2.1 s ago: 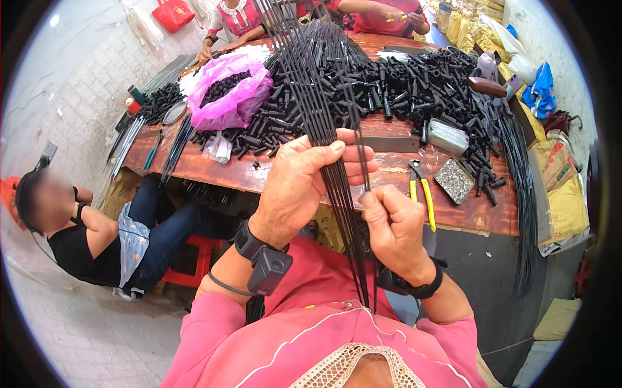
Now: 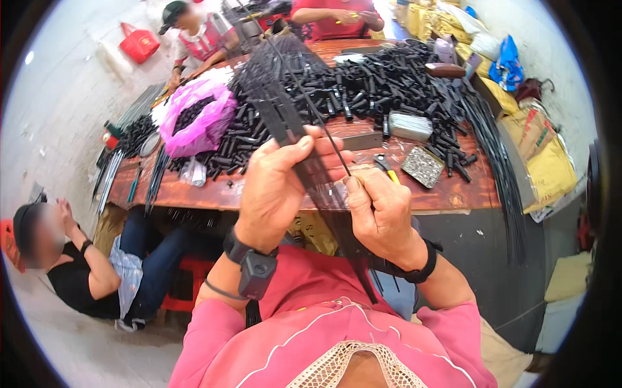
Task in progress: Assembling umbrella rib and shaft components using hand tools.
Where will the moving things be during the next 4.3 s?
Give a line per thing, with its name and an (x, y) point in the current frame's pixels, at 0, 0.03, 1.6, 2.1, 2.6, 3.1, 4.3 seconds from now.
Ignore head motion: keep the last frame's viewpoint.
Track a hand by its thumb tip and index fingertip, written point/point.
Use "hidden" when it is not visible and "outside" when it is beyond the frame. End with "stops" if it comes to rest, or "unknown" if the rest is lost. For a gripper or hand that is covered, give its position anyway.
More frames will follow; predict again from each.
bundle of black umbrella ribs: (304, 160) (307, 161) (270, 184) (379, 147) (351, 153) (338, 162) (327, 195)
single black umbrella rib: (342, 162) (352, 161) (507, 181) (504, 214) hidden hidden hidden
left hand: (310, 137)/(322, 130) (305, 140)/(318, 132) (264, 153)/(274, 128) (387, 111)/(397, 98) (360, 122)/(368, 105) (339, 126)/(357, 118) (345, 216)/(351, 205)
right hand: (352, 183)/(352, 181) (360, 181)/(361, 180) (509, 162)/(508, 172) (499, 167)/(497, 161) (520, 211)/(522, 193) (346, 217)/(325, 215) (337, 238)/(333, 233)

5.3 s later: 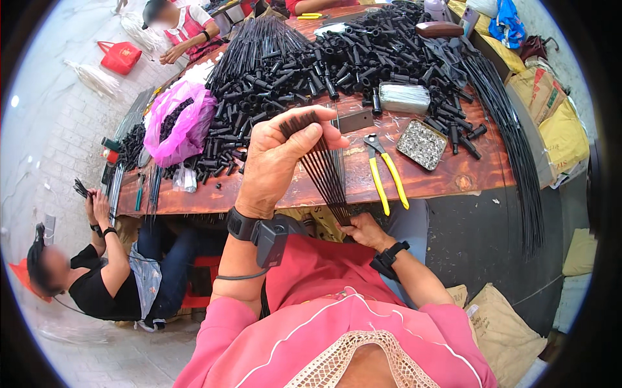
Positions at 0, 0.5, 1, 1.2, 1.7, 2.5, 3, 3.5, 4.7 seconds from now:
bundle of black umbrella ribs: (328, 184) (331, 189) (327, 187) (328, 184) (326, 178) (326, 176) (319, 181) (312, 185) (326, 188)
left hand: (316, 127)/(327, 109) (302, 122)/(317, 115) (295, 144)/(310, 133) (291, 148)/(306, 136) (284, 146)/(299, 131) (294, 148)/(304, 134) (314, 140)/(326, 135) (304, 143)/(317, 138) (303, 133)/(314, 131)
right hand: (341, 229)/(338, 224) (375, 191)/(385, 179) (355, 143)/(367, 146) (332, 127)/(342, 124) (336, 126)/(345, 129) (329, 106)/(334, 99) (363, 115)/(366, 119) (404, 86)/(403, 85) (399, 89)/(399, 87)

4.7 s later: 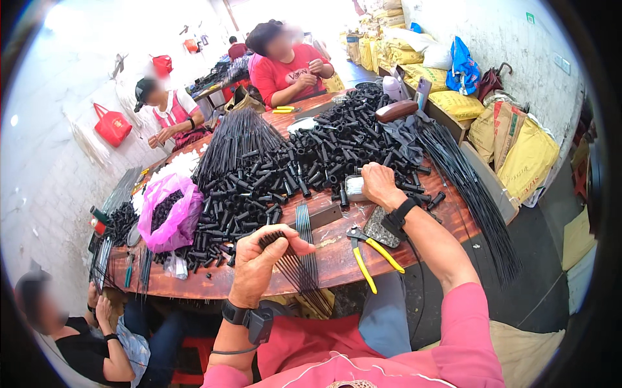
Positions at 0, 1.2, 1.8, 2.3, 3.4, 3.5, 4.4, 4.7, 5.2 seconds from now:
bundle of black umbrella ribs: (306, 279) (299, 281) (294, 286) (292, 288) (298, 288) (297, 288) (300, 286) (300, 286) (291, 285)
thin silver wire: hidden (376, 157) (301, 222) (294, 226) (301, 229) (299, 228) (296, 229) (290, 231) (272, 231)
left hand: (285, 237)/(294, 235) (283, 227)/(296, 222) (287, 230)/(298, 223) (288, 235)/(300, 226) (302, 243)/(310, 232) (299, 242)/(308, 235) (300, 238)/(309, 232) (309, 246)/(317, 238) (288, 233)/(299, 231)
right hand: (367, 179)/(367, 176) (382, 162)/(381, 165) (332, 233)/(304, 220) (325, 230)/(300, 222) (319, 223)/(305, 223) (317, 223)/(302, 224) (319, 221)/(303, 221) (303, 229)/(287, 215) (328, 281)/(330, 260)

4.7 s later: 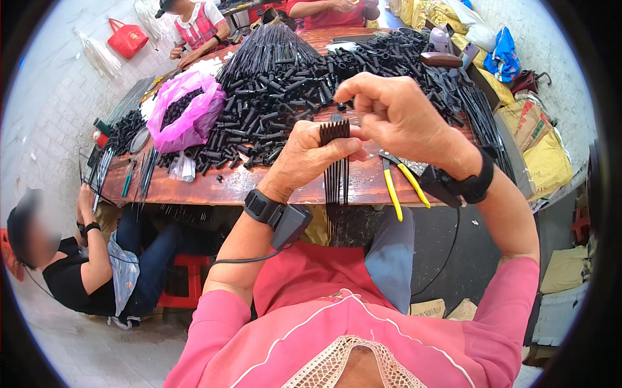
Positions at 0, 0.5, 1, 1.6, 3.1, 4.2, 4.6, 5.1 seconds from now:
bundle of black umbrella ribs: (336, 189) (330, 183) (327, 187) (315, 241) (323, 207) (330, 214) stops
thin silver wire: (338, 124) (321, 118) (318, 140) (296, 295) (291, 195) (330, 261) (330, 255) (322, 256)
thin silver wire: hidden hidden hidden hidden (415, 116) (344, 121) stops
left hand: (357, 144)/(364, 140) (340, 122)/(351, 124) (294, 136)/(311, 112) (344, 175)/(340, 142) stops
right hand: (360, 120)/(346, 101) (357, 195)/(360, 175) (310, 195)/(316, 186) (317, 234)/(324, 231) (425, 120)/(424, 121) (356, 126)/(344, 116) stops

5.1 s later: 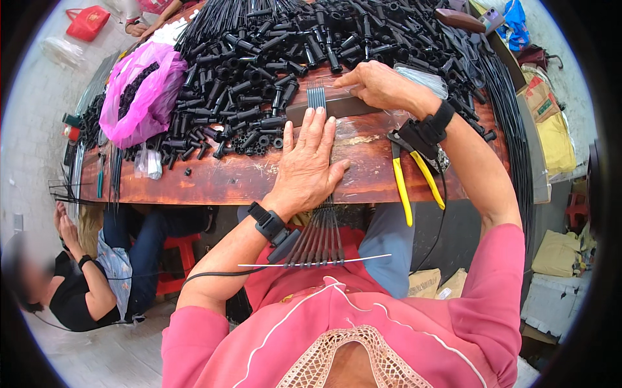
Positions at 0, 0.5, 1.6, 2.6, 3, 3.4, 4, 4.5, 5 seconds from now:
bundle of black umbrella ribs: (324, 211) (318, 215) (311, 217) (322, 211) (324, 212) (325, 210) (322, 212) (323, 206) (327, 207)
thin silver wire: (316, 263) (298, 271) (261, 276) (307, 272) (317, 265) (317, 260) (300, 262) (311, 224) (317, 237)
thin silver wire: (337, 86) (336, 87) (331, 86) (335, 87) (333, 85) (333, 85) (319, 82) (423, 77) hidden
right hand: (357, 91)/(338, 83) (357, 90)/(336, 82) (356, 89)/(332, 81) (365, 84)/(338, 79) (353, 84)/(336, 78) (350, 83)/(335, 78) (332, 83)/(322, 76) (434, 79)/(434, 77) (435, 84)/(434, 83)

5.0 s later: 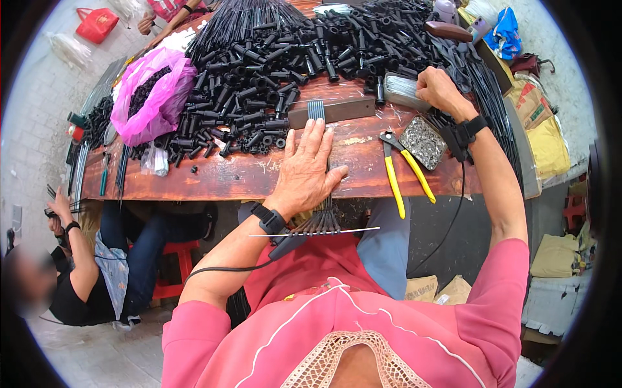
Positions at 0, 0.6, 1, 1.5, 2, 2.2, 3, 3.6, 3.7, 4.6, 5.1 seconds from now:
thin silver wire: (315, 233) (310, 243) (338, 239) (349, 243) (360, 247) (359, 247) (359, 246) (359, 246) (360, 246) (348, 253) (338, 256)
thin silver wire: (413, 89) (402, 75) (339, 96) (334, 96) (336, 95) (335, 95) (334, 94) (332, 93) (332, 94) (327, 95) (322, 95)
right hand: (424, 92)/(422, 91) (414, 81)/(414, 85) (362, 101)/(341, 92) (363, 100)/(337, 92) (365, 98)/(339, 93) (365, 98)/(339, 92) (361, 90)/(335, 88) (355, 91)/(335, 87) (354, 91)/(334, 88) (344, 91)/(326, 88) (340, 90)/(321, 84)

